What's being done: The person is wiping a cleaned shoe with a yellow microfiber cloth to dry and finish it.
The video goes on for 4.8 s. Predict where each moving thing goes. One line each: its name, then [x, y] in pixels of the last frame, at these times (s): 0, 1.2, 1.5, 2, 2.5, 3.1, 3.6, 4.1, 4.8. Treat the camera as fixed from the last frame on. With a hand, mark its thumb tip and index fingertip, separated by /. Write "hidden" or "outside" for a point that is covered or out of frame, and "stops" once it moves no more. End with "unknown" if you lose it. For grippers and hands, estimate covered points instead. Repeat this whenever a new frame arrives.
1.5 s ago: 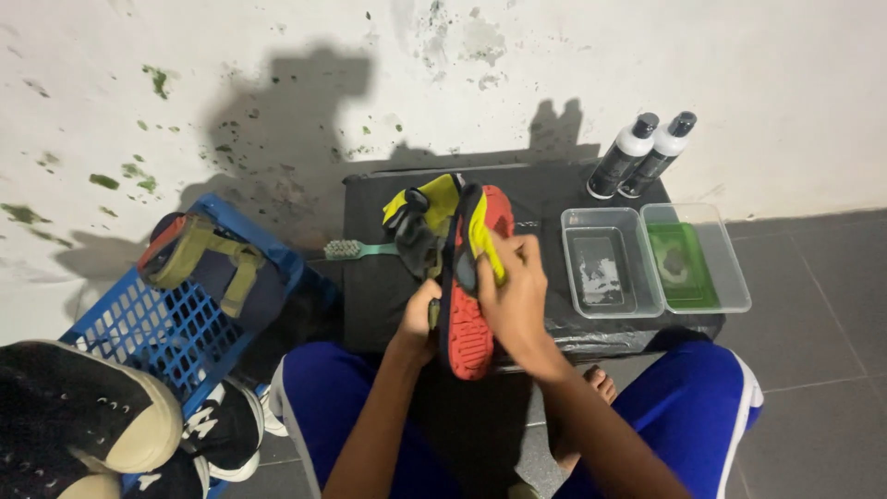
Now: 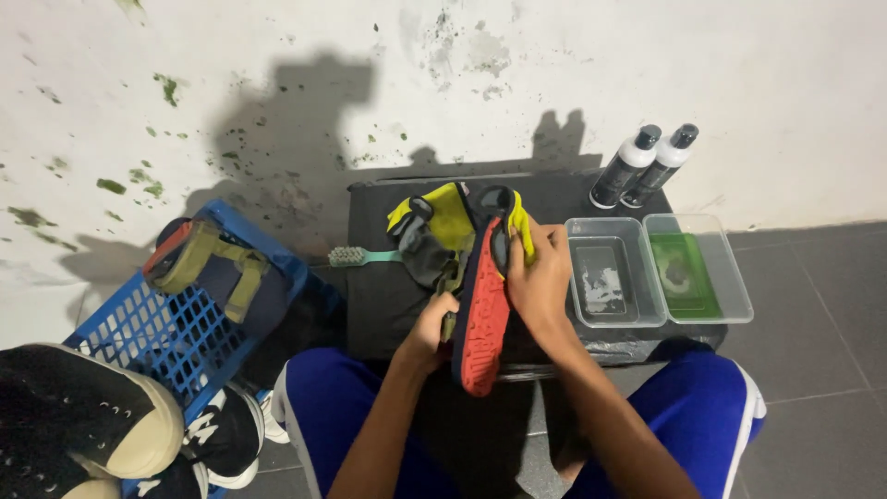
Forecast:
yellow and gray microfiber cloth: [510, 225] [517, 222] [498, 243] [516, 228] [506, 224] [508, 224] [509, 224] [491, 251] [502, 222]
left hand: [456, 304]/[454, 305] [451, 302]/[450, 307] [446, 299]/[447, 303] [456, 300]/[455, 301] [452, 298]/[451, 302] [458, 300]/[458, 293] [455, 297]/[457, 291] [442, 293]/[444, 297] [450, 291]/[455, 296]
right hand: [515, 235]/[519, 214] [522, 236]/[528, 212] [499, 264]/[501, 239] [513, 251]/[519, 227] [510, 236]/[516, 217] [509, 241]/[515, 222] [511, 238]/[517, 218] [486, 267]/[492, 240] [503, 232]/[509, 212]

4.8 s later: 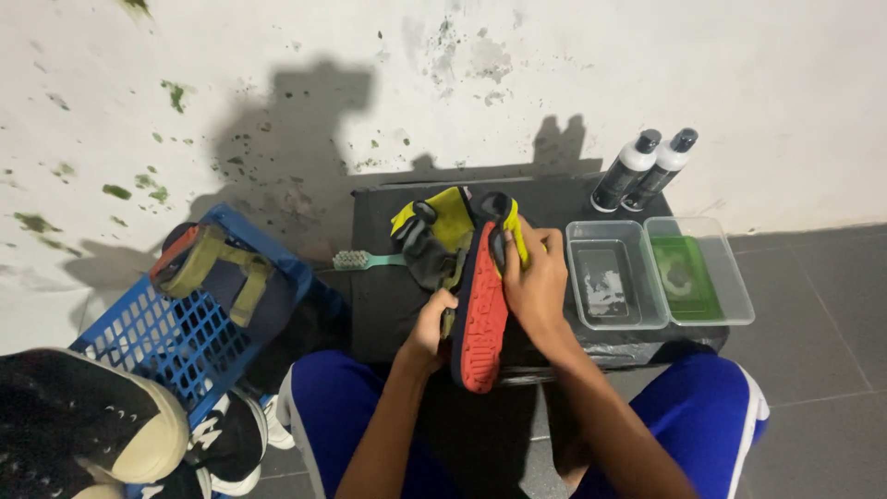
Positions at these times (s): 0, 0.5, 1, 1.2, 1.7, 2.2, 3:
olive-strapped sandal with red sole: [480, 306] [478, 308] [476, 283] [477, 282] [476, 241] [482, 250] [470, 267]
yellow and gray microfiber cloth: [506, 227] [503, 232] [474, 300] [471, 311] [531, 210] [537, 229] [537, 229]
left hand: [454, 295]/[459, 300] [451, 298]/[455, 304] [443, 275]/[450, 286] [437, 271]/[453, 286] [483, 256]/[467, 245] [505, 274]/[486, 281] [434, 235]/[400, 187]
right hand: [508, 237]/[514, 217] [502, 244]/[507, 225] [465, 325]/[473, 299] [462, 337]/[476, 312] [517, 237]/[538, 205] [490, 295]/[513, 251] [496, 293]/[517, 249]

